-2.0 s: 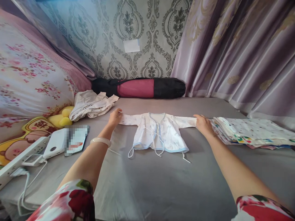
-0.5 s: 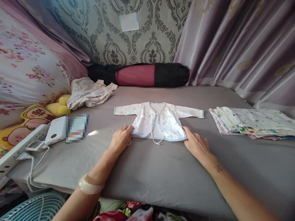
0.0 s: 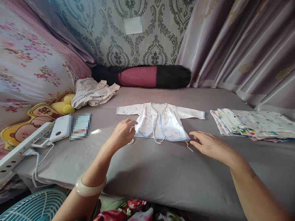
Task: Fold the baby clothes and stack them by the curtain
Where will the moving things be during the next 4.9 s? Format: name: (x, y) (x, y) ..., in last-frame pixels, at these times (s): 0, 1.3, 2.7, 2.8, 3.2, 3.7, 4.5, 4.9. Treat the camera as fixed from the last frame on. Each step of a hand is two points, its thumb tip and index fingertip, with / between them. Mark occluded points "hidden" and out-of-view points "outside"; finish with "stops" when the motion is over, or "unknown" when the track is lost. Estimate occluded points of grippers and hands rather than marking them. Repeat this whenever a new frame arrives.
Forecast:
left hand: (134, 129)/(139, 126) (150, 130)/(152, 132) (152, 124)/(153, 123) (153, 122)/(153, 123) (155, 129)/(154, 120) (154, 129)/(154, 124) (136, 124)/(136, 122) (141, 122)/(140, 122)
right hand: (192, 140)/(189, 139) (164, 128)/(164, 130) (155, 125)/(153, 124) (155, 127)/(152, 124) (162, 127)/(160, 120) (173, 124)/(173, 122) (157, 111)/(157, 111) (161, 105)/(159, 108)

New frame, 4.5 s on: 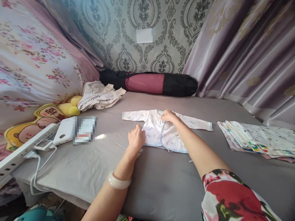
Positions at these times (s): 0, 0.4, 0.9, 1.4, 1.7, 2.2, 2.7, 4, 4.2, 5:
left hand: (142, 131)/(142, 130) (147, 130)/(146, 129) (163, 138)/(160, 138) (159, 138)/(158, 140) (161, 137)/(163, 130) (168, 141)/(167, 132) (169, 141)/(168, 133) (165, 136)/(161, 127) (164, 136)/(161, 126) (161, 136)/(158, 128)
right hand: (163, 119)/(163, 118) (167, 113)/(165, 115) (168, 120)/(166, 120) (168, 120)/(167, 118) (165, 132)/(166, 124) (171, 130)/(170, 123) (172, 114)/(172, 111) (156, 110)/(155, 110) (157, 109)/(155, 109) (166, 134)/(165, 126)

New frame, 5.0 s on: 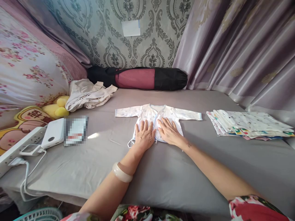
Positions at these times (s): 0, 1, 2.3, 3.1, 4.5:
left hand: (155, 130)/(152, 122) (126, 141)/(126, 143) (157, 125)/(154, 117) (170, 118)/(171, 114) (179, 119)/(176, 112)
right hand: (160, 127)/(158, 120) (156, 134)/(154, 125) (166, 126)/(169, 119) (179, 119)/(181, 114) (193, 117)/(196, 118)

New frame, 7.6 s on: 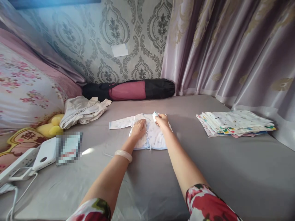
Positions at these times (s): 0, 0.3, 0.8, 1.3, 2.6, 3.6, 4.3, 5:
left hand: (143, 124)/(147, 120) (144, 125)/(147, 117) (145, 126)/(146, 115) (145, 126)/(147, 118) (150, 127)/(150, 121) (146, 123)/(146, 121) (142, 123)/(145, 122) (140, 122)/(141, 116)

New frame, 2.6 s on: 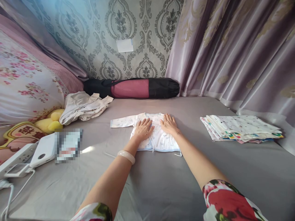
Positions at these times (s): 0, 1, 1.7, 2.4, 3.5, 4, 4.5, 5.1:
left hand: (153, 127)/(152, 121) (149, 124)/(149, 121) (145, 123)/(147, 122) (143, 122)/(144, 116) (150, 129)/(148, 123) (156, 137)/(153, 129) (149, 136)/(146, 127) (142, 128)/(144, 124)
right hand: (161, 120)/(165, 115) (154, 117)/(158, 114) (147, 120)/(146, 116) (143, 121)/(141, 116) (155, 129)/(154, 122) (158, 135)/(156, 127) (164, 130)/(165, 123) (160, 126)/(160, 123)

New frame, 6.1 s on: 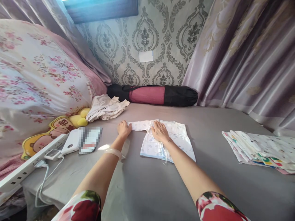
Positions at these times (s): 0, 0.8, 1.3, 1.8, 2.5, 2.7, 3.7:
left hand: (130, 124)/(126, 123) (129, 116)/(129, 118) (143, 109)/(141, 111) (152, 112)/(151, 116) (160, 124)/(162, 123) (160, 129)/(162, 123) (164, 129)/(163, 124)
right hand: (152, 127)/(154, 122) (150, 127)/(152, 121) (146, 125)/(150, 122) (170, 121)/(166, 120) (174, 124)/(170, 125) unknown

